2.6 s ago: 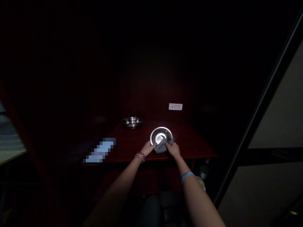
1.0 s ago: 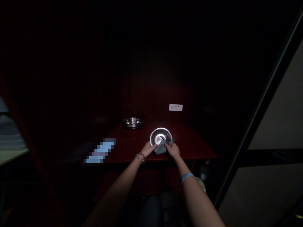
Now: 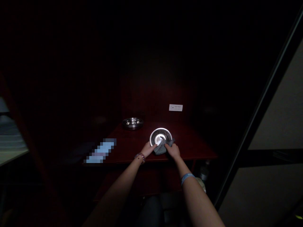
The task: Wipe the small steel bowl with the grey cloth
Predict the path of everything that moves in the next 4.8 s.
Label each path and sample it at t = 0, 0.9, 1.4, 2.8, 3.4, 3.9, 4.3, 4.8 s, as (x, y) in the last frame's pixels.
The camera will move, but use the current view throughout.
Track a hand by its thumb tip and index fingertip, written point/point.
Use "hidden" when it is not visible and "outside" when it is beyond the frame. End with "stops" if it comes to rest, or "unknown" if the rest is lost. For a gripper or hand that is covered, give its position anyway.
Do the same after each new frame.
grey cloth: (161, 148) (162, 147) (161, 147) (167, 145) stops
right hand: (166, 144)/(168, 148) (165, 144)/(167, 147) (165, 144)/(167, 147) (170, 141)/(173, 141) stops

